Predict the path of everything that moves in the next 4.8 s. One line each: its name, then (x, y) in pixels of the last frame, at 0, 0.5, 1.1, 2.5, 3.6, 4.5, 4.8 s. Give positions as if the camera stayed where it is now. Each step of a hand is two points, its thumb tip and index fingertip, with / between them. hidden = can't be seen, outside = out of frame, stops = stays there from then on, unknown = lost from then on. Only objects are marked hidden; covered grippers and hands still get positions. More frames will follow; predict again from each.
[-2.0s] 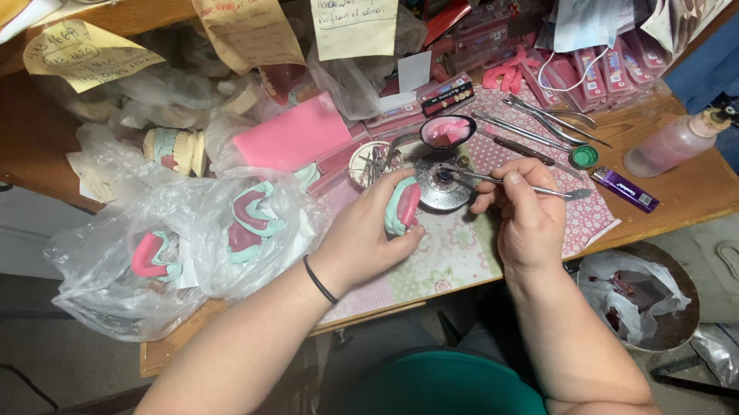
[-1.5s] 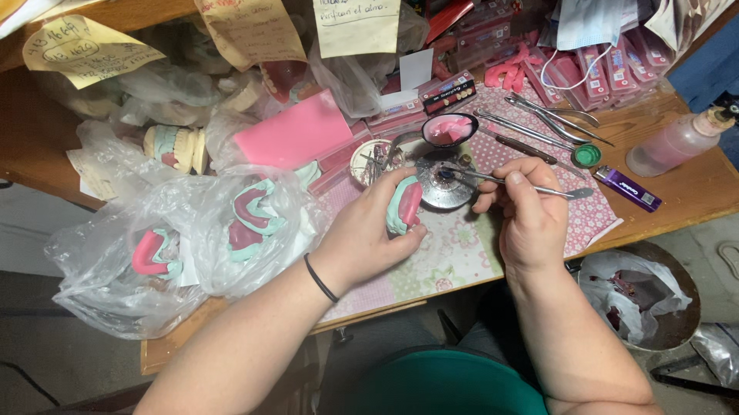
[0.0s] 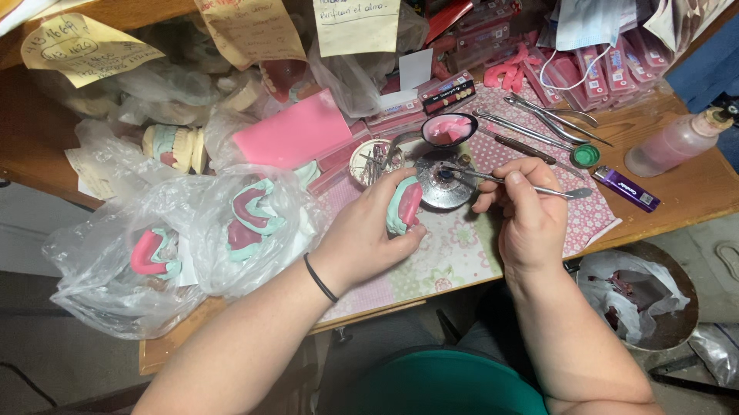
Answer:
metal wax spatula: (514, 183) (498, 208) (484, 219) (483, 204) (488, 218) (485, 225) (479, 231)
right hand: (511, 173)/(499, 171) (498, 210)/(479, 201) (484, 220)/(464, 214) (491, 206)/(478, 203) (487, 220)/(476, 215) (490, 231)/(476, 225) (480, 236)/(469, 230)

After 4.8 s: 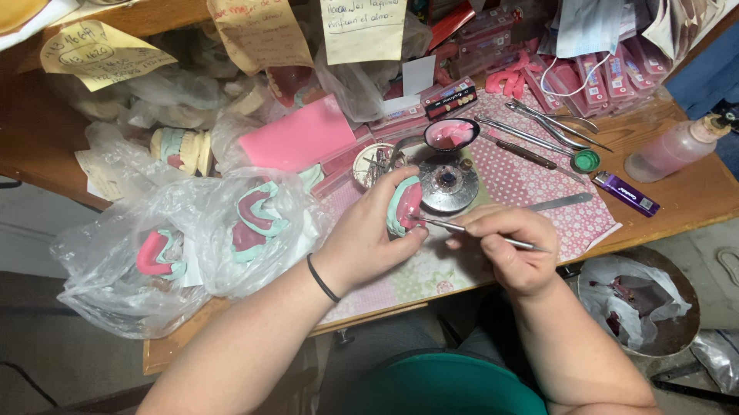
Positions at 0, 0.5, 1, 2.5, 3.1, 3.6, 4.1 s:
metal wax spatula: (480, 234) (479, 234) (476, 235) (495, 204) (480, 222) (504, 187) (506, 187)
right hand: (482, 238)/(471, 232) (474, 239)/(461, 232) (465, 241)/(454, 233) (500, 211)/(488, 203) (487, 233)/(475, 225) (497, 184)/(494, 178) (497, 183)/(496, 178)

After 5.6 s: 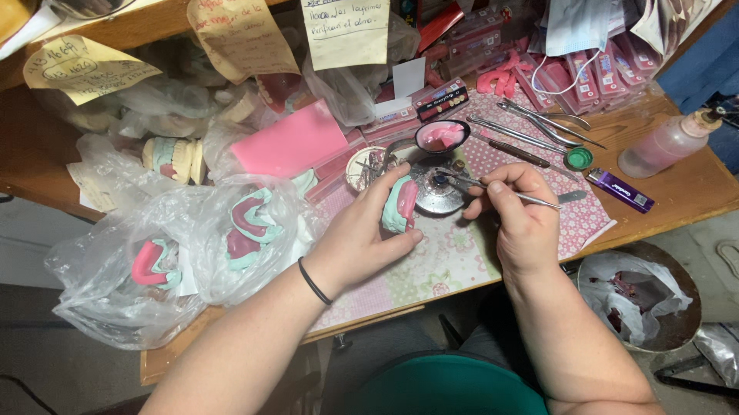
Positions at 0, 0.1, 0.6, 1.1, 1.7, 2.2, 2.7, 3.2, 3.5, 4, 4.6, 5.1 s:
metal wax spatula: (498, 189) (497, 189) (498, 189) (479, 227) (473, 226) (476, 223) (480, 212) (472, 226) (476, 222) (501, 170) (473, 216) (475, 222)
right hand: (490, 183)/(486, 180) (491, 184)/(487, 180) (492, 184)/(488, 181) (474, 233)/(457, 223) (466, 232)/(450, 226) (472, 230)/(454, 223) (478, 216)/(460, 209) (466, 231)/(451, 223) (467, 226)/(450, 220) (491, 162)/(485, 155) (466, 225)/(458, 213) (471, 230)/(461, 221)

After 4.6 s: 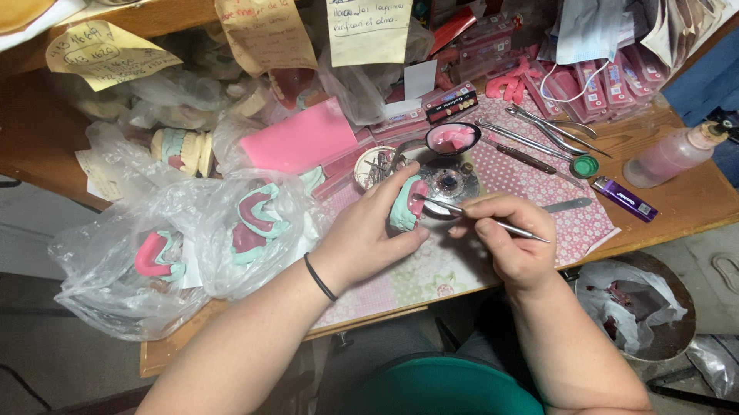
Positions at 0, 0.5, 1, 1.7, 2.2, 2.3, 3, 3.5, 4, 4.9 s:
right hand: (475, 226)/(467, 215) (480, 231)/(470, 222) (481, 237)/(470, 228) (479, 223)/(470, 210) (484, 213)/(475, 202) (479, 219)/(469, 208) (469, 233)/(460, 222) (475, 238)/(463, 227) (484, 228)/(472, 217) (474, 225)/(464, 212)

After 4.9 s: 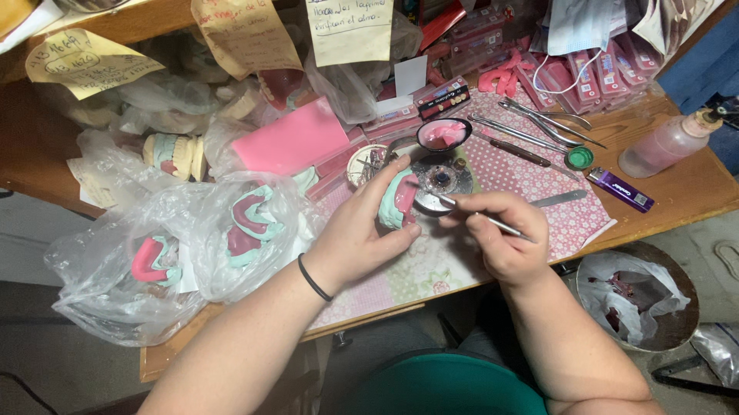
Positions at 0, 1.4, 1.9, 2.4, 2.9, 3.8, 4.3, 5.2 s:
teal dental cast with pink wax: (398, 199) (396, 200) (398, 196) (397, 192) (401, 192) (417, 213) (386, 192) (403, 202)
metal wax spatula: (473, 212) (528, 190) (529, 195) (525, 197) (486, 211) (500, 189) (511, 185) (500, 161)
left hand: (414, 233)/(406, 162) (414, 242)/(396, 167) (408, 237)/(394, 157) (399, 227)/(387, 150) (412, 232)/(396, 155) (425, 254)/(421, 171) (412, 233)/(383, 153) (416, 242)/(407, 162)
right hand: (467, 220)/(457, 208) (524, 188)/(521, 176) (526, 194)/(522, 186) (523, 196)/(521, 188) (428, 249)/(463, 220) (457, 209)/(484, 201) (514, 183)/(500, 160) (505, 157)/(494, 151)

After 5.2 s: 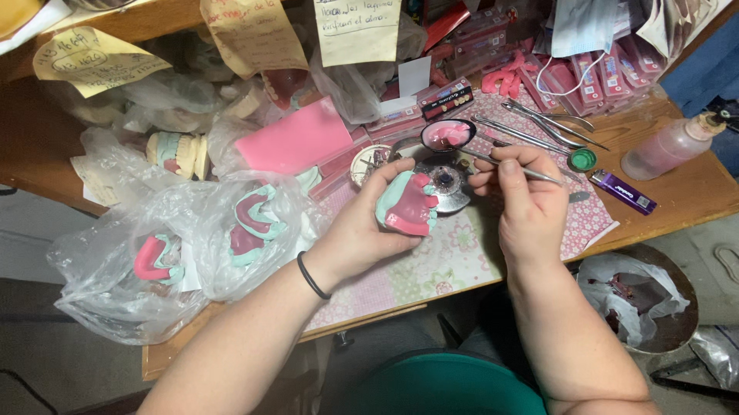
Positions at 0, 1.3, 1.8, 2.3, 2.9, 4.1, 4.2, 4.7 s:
metal wax spatula: (503, 164) (464, 235) (462, 239) (464, 242) (464, 233) (470, 231) (494, 213) (523, 183)
right hand: (509, 160)/(498, 153) (464, 244)/(452, 234) (458, 246)/(445, 236) (463, 249)/(449, 239) (465, 243)/(450, 231) (458, 239)/(446, 226) (490, 221)/(473, 204) (517, 175)/(507, 171)

